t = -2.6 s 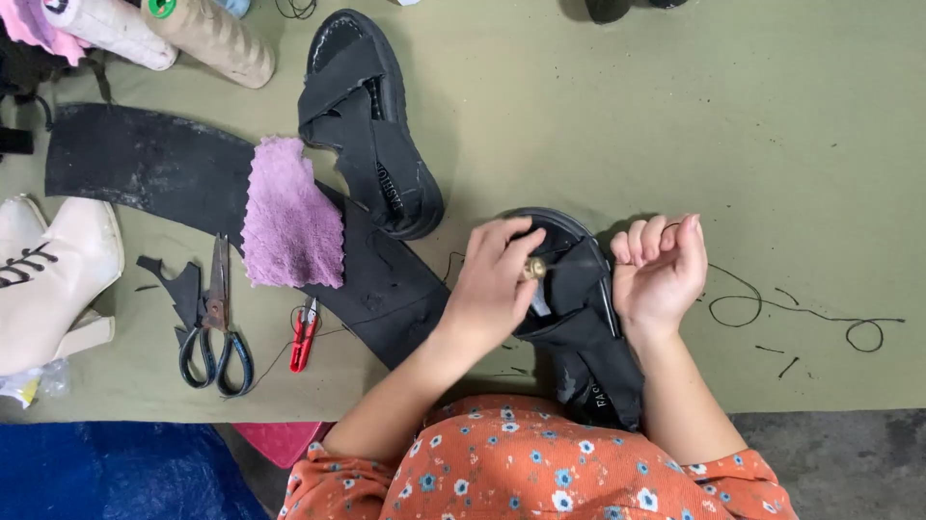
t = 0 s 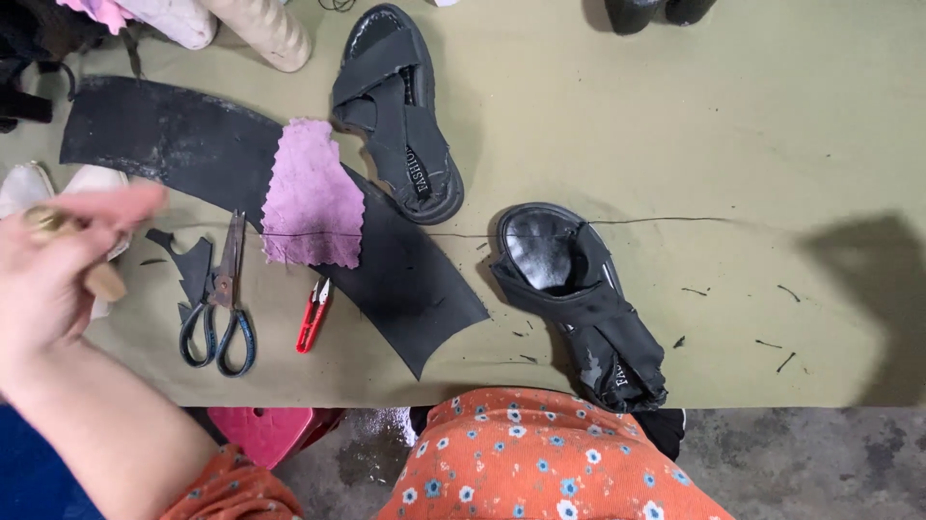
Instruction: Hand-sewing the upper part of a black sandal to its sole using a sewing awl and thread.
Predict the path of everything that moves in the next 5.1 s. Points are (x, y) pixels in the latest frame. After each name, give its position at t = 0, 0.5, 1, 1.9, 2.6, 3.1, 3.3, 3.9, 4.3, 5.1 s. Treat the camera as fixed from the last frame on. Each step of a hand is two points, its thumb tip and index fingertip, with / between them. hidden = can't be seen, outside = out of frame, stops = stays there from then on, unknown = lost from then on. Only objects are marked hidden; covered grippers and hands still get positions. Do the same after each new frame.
black strappy sandal: (579, 303) (579, 303) (579, 303) (558, 299) (567, 292) stops
wooden-handled sewing awl: (52, 225) (840, 419) (654, 421) (514, 344) (489, 274) (526, 255) (526, 254) (526, 250) (527, 248) (538, 253)
long black thread: (593, 222) (646, 217) stops
left hand: (108, 231)/(127, 208) (805, 417)/(912, 386) (639, 422)/(713, 426) (501, 346)/(547, 341) (512, 289)/(529, 259) (527, 262)/(531, 236) (526, 258)/(532, 238) (524, 254)/(530, 238) (527, 250)/(533, 237) (516, 273)/(528, 235)

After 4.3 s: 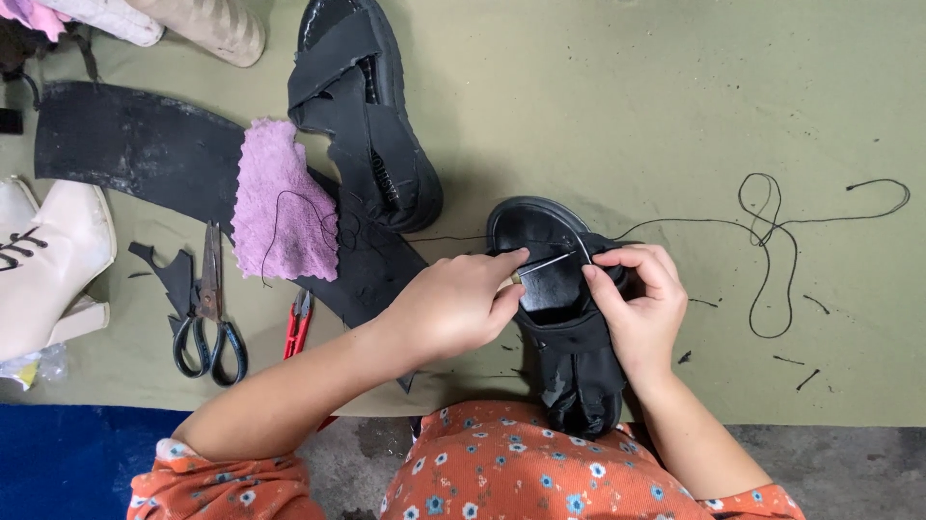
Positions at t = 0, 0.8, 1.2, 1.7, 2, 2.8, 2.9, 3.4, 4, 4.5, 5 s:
black strappy sandal: (561, 319) (561, 319) (561, 319) (564, 311) (563, 313) (566, 296) (562, 296) (558, 288) stops
wooden-handled sewing awl: (515, 276) (529, 276) (532, 269) (527, 277) (527, 275) (544, 264) (542, 266) (535, 268) (543, 254) (556, 253) (559, 244)
left hand: (512, 283)/(523, 259) (504, 301)/(518, 255) (511, 289)/(522, 245) (530, 298)/(486, 305) (530, 297)/(492, 296) (516, 289)/(503, 287) (540, 288)/(509, 284) (537, 287)/(508, 283) (542, 274)/(512, 262) (544, 268)/(524, 272) (534, 260)/(525, 256)
right hand: (586, 265)/(599, 260) (585, 267)/(598, 258) (586, 272)/(605, 246) (548, 355)/(562, 303) (536, 349)/(552, 287) (567, 320)/(574, 294) (567, 320)/(573, 295) (570, 320)/(571, 298) stops

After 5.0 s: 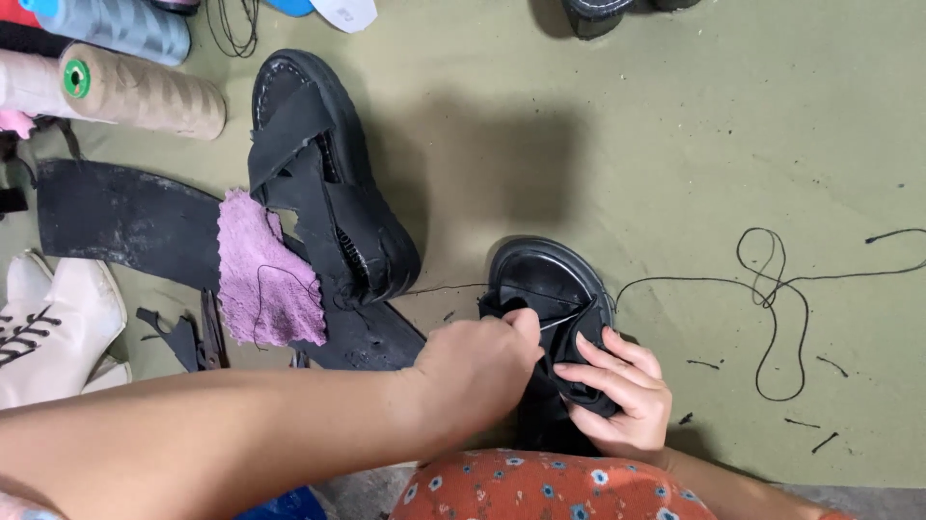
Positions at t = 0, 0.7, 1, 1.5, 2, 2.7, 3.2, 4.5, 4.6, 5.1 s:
black strappy sandal: (556, 351) (558, 347) (566, 346) (564, 348) (570, 352) (507, 433) (488, 462) (488, 447) stops
wooden-handled sewing awl: (544, 328) (553, 320) (561, 323) (566, 315) (528, 344) (465, 391) (448, 423) (461, 404) stops
long black thread: (663, 279) (663, 279) (663, 279) (663, 279) (663, 279) (722, 334) (633, 327) (597, 323) (602, 328) (593, 321)
left hand: (519, 348)/(509, 342) (513, 343)/(515, 327) (541, 349)/(522, 358) (520, 334)/(523, 317) (582, 337)/(549, 337) (473, 410)/(454, 398) (457, 441)/(423, 428) (461, 425)/(449, 409) (460, 427)/(449, 412) (466, 422)/(434, 413)
right hand: (573, 392)/(566, 371) (573, 389)/(570, 368) (574, 390)/(570, 370) (573, 388)/(571, 368) (569, 389)/(576, 369) (596, 464)/(603, 423) (638, 408)/(635, 407) (543, 391)/(537, 374) (540, 395)/(538, 384) (559, 387)/(563, 387)

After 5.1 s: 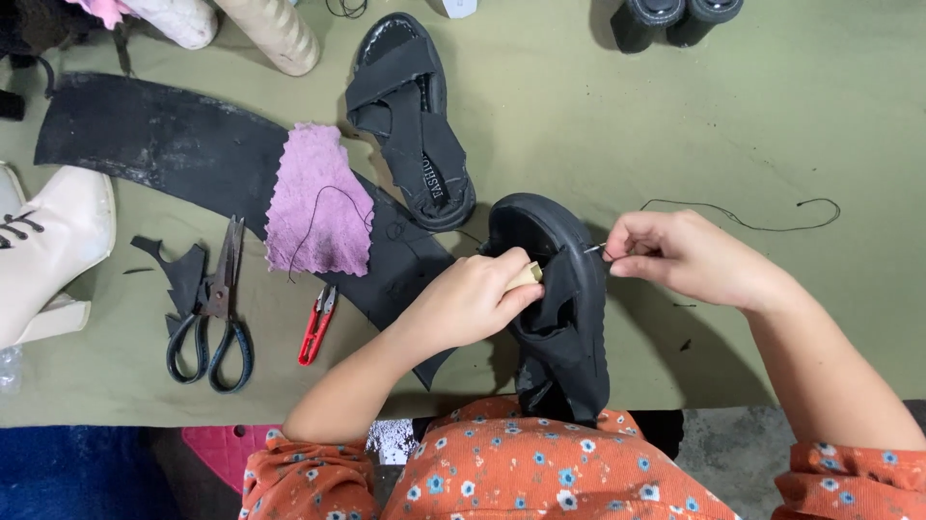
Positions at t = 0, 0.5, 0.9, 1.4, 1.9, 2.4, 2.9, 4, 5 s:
black strappy sandal: (556, 308) (643, 198) (631, 169) (613, 166) (614, 170) (613, 166) (611, 164) (611, 170) (585, 240)
wooden-handled sewing awl: (531, 273) (623, 148) (597, 122) (568, 141) (570, 145) (565, 150) (568, 143) (568, 153) (542, 198)
long black thread: (647, 204) (786, 237) (786, 237) (786, 237) (541, 120) (548, 118) (556, 116) (552, 133) (568, 151)
left hand: (538, 288)/(506, 286) (630, 156)/(602, 176) (606, 136)/(583, 140) (579, 156)/(548, 132) (578, 155)/(534, 100) (572, 156)/(547, 103) (583, 142)/(555, 101) (572, 183)/(553, 135) (548, 212)/(548, 170)
right hand: (614, 264)/(618, 263) (644, 158)/(680, 97) (632, 131)/(660, 102) (589, 155)/(632, 93) (593, 138)/(631, 101) (588, 134)/(631, 99) (590, 128)/(635, 101) (585, 127)/(633, 95) (608, 168)/(614, 145)

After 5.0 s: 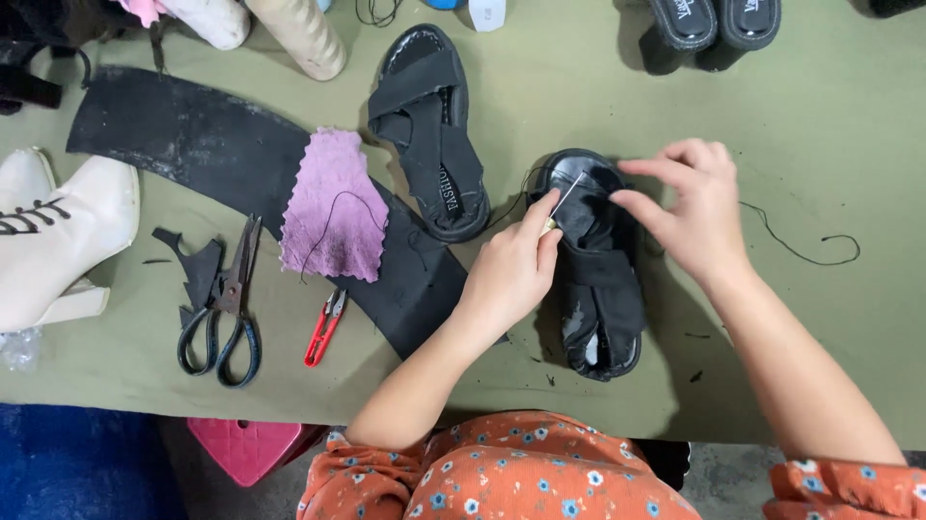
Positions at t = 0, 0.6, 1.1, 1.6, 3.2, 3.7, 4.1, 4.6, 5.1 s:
wooden-handled sewing awl: (550, 221) (549, 218) (547, 211) (548, 209) (95, 245) (752, 406) (782, 373) (666, 262) (584, 185)
long black thread: (579, 176) (589, 185) (582, 185) (584, 186) (669, 239) (687, 225) stops
left hand: (555, 236)/(559, 193) (546, 243)/(542, 209) (543, 238)/(536, 211) (541, 237)/(535, 213) (143, 274)/(131, 213) (775, 444)/(797, 386) (787, 417)/(808, 366) outside/(760, 7) (578, 212)/(579, 188)
right hand: (620, 194)/(627, 171) (606, 186)/(611, 190) (612, 176)/(602, 181) (600, 196)/(597, 183) (840, 485)/(839, 470) outside unknown

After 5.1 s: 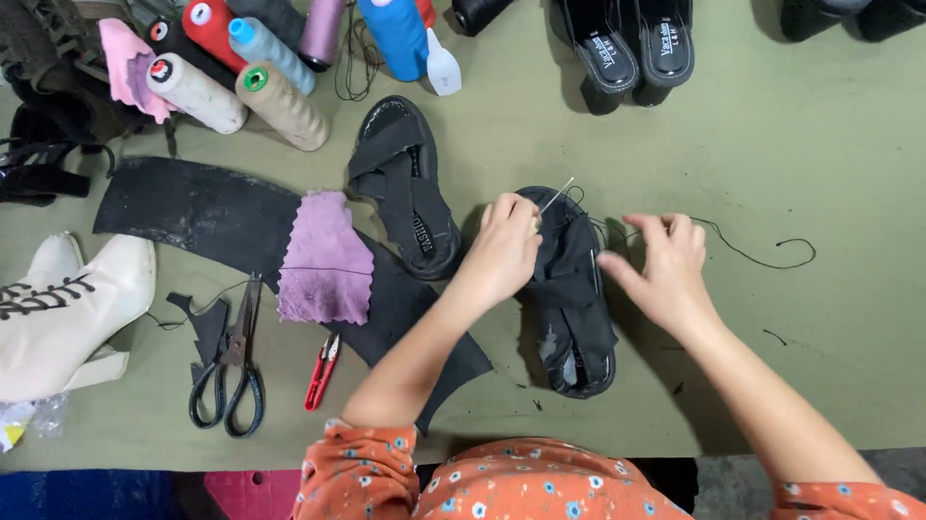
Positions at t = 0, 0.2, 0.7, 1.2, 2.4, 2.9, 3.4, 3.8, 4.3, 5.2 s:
black strappy sandal: (567, 292) (564, 290) (565, 288) (560, 275) (537, 289) (538, 296) (543, 287) (537, 296) (510, 318) (482, 324)
wooden-handled sewing awl: (538, 217) (531, 232) (550, 211) (520, 197) (541, 222) (538, 222) (534, 215) (500, 219) (436, 243) (428, 252)
long black thread: (608, 224) (608, 224) (635, 228) (626, 202) hidden hidden (665, 265) (684, 278) (587, 228) (533, 298)
left hand: (536, 241)/(535, 219) (534, 246)/(534, 224) (554, 222)/(543, 226) (540, 211)/(532, 221) (557, 242)/(564, 248) (556, 242)/(553, 251) (553, 229)/(548, 236) (521, 227)/(520, 235) (444, 256)/(444, 265) (427, 265)/(432, 270)
right hand: (602, 265)/(627, 224) (626, 275)/(634, 250) (638, 236)/(643, 236) (683, 205)/(673, 221) unknown

